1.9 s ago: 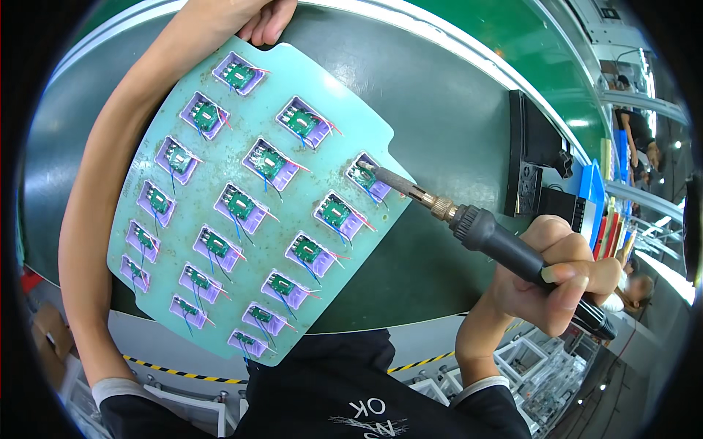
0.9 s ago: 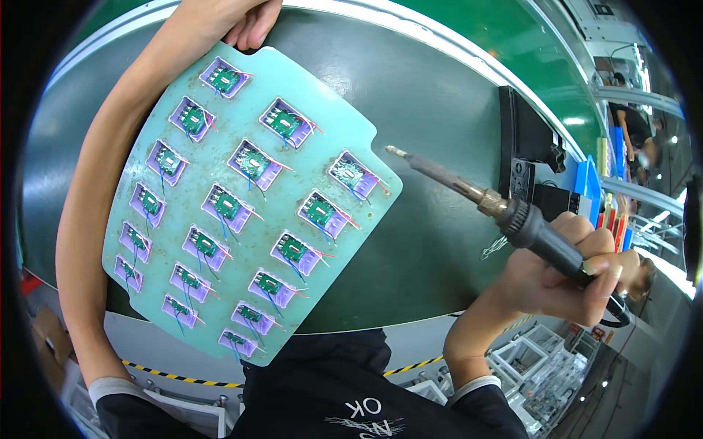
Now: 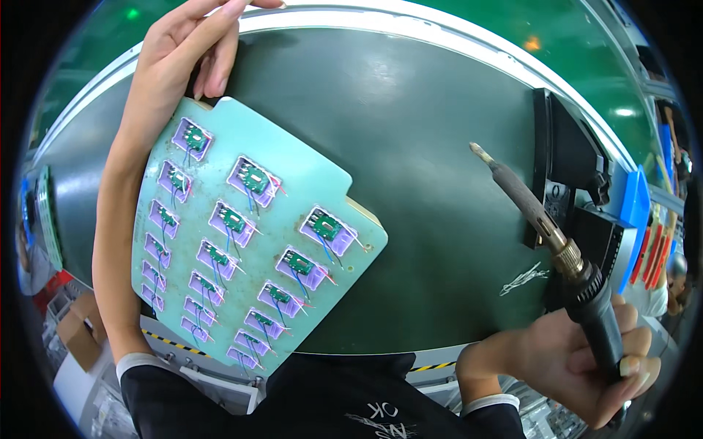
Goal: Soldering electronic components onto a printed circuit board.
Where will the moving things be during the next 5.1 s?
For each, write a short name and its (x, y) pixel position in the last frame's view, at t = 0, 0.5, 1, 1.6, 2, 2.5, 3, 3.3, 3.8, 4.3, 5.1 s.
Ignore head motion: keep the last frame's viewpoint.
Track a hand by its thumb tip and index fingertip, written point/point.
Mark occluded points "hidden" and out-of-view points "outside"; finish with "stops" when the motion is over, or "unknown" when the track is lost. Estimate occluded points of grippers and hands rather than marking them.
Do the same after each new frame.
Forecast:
mint green fixture tray of circuit boards: (231, 238) (225, 259) (240, 260) (242, 257) (242, 257) (240, 257) (240, 257) (239, 261) (247, 254) stops
black-handled soldering iron: (584, 288) (575, 304) (450, 385) (386, 350) (382, 349) (376, 349) (447, 347) (495, 352) (379, 395) (342, 384) (344, 382)
left hand: outside/(270, 0) outside/(264, 8) (228, 20)/(270, 28) (224, 30)/(265, 37) (224, 28)/(264, 37) (222, 27)/(264, 36) (226, 24)/(265, 34) (222, 31)/(264, 36) (219, 39)/(259, 41) stops
right hand: (625, 387)/(616, 368) (615, 413)/(598, 404) outside (450, 437)/(465, 423) (445, 437)/(462, 421) (435, 438)/(454, 422) outside/(519, 420) (553, 438)/(551, 420) outside outside/(401, 431) outside

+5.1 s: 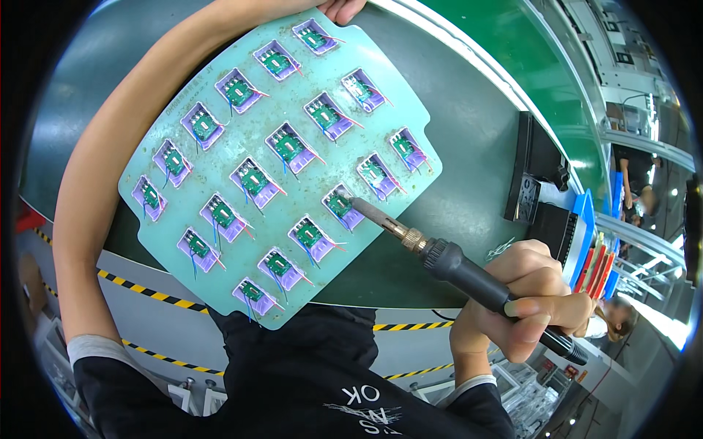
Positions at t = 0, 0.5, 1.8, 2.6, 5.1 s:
mint green fixture tray of circuit boards: (277, 164) (276, 161) (275, 165) (276, 163) (245, 132)
black-handled soldering iron: (444, 260) (436, 256) (398, 313) (390, 309) hidden
right hand: (542, 359)/(530, 299) (537, 342)/(508, 300) (500, 390)/(499, 357) (484, 388)/(478, 345) unknown

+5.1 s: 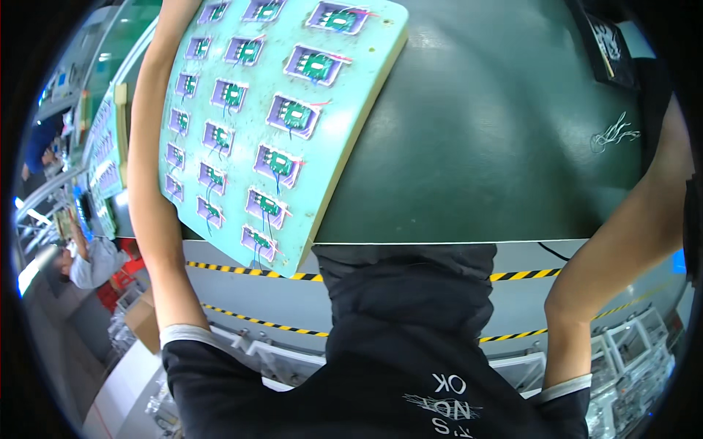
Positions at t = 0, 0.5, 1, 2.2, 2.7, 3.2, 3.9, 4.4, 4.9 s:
mint green fixture tray of circuit boards: (244, 119) (241, 99) (265, 112) (292, 133) (293, 131) (286, 134) (305, 143) (312, 135) (319, 133)
black-handled soldering iron: hidden hidden hidden hidden hidden outside (602, 11) hidden hidden

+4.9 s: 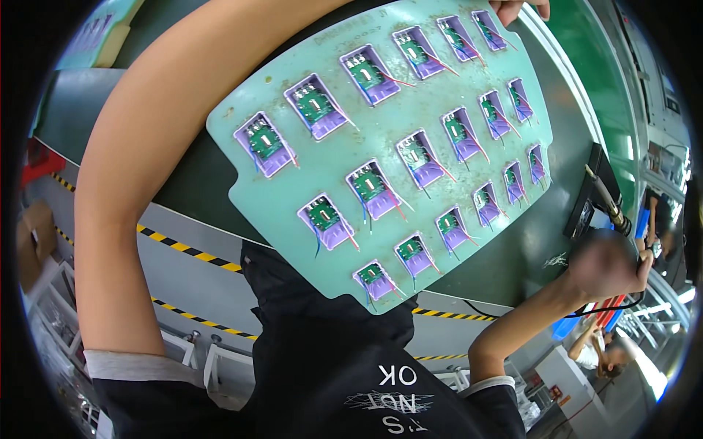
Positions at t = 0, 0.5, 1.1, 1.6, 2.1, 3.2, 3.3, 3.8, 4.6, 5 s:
mint green fixture tray of circuit boards: (415, 151) (415, 147) (388, 117) (337, 308) (594, 168) (407, 142) (405, 151) (399, 156) hidden hidden
black-handled soldering iron: (622, 224) (619, 229) (622, 250) (572, 368) hidden (514, 347) (495, 359) (451, 353) (448, 345) (461, 355)
left hand: (548, 0)/(542, 15) (550, 8)/(540, 21) outside/(548, 1) (456, 141)/(451, 153) unknown
right hand: (647, 261)/(629, 271) (645, 263)/(628, 273) (649, 305)/(631, 310) (603, 359)/(591, 367) unknown

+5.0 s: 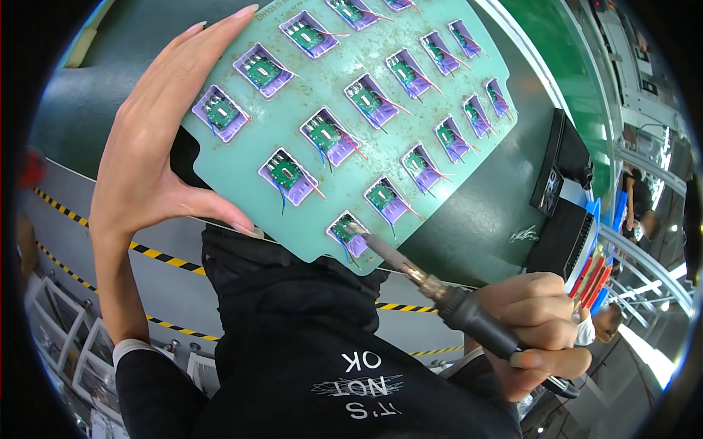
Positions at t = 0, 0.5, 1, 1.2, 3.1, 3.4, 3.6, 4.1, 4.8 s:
mint green fixture tray of circuit boards: hidden (354, 108) (360, 91) hidden (374, 81) stops
black-handled soldering iron: (459, 308) (561, 280) (555, 265) (578, 236) hidden hidden hidden (619, 195) (609, 197)
right hand: (513, 395)/(534, 353) (609, 345)/(600, 324) (616, 325)/(608, 300) (629, 288)/(619, 278) unknown

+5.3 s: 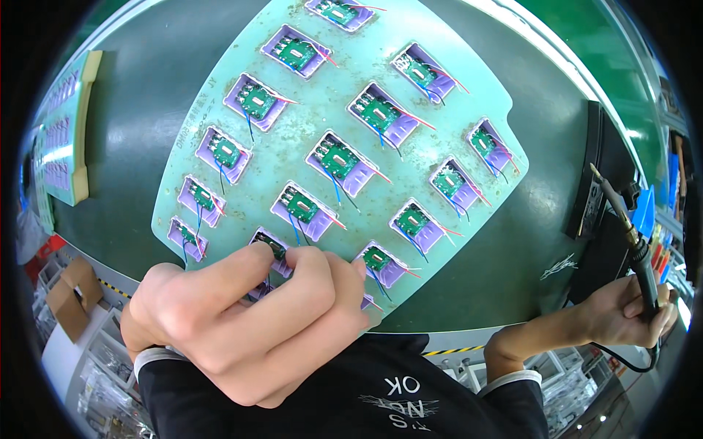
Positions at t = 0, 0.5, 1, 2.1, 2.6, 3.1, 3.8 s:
mint green fixture tray of circuit boards: (332, 167) (332, 167) (332, 167) (333, 160) (353, 143) (354, 163) (327, 194)
black-handled soldering iron: (639, 254) (636, 256) (626, 242) (622, 220) (636, 224) (639, 198) (639, 148)
left hand: (344, 301)/(336, 270) (152, 196)/(169, 143) (132, 119)/(137, 102) (240, 72)/(270, 48) (250, 6)/outside (248, 5)/outside (193, 57)/outside
right hand: (662, 314)/(649, 317) (662, 313)/(644, 320) (656, 299)/(639, 309) (652, 268)/(635, 283) (665, 276)/(649, 284) unknown

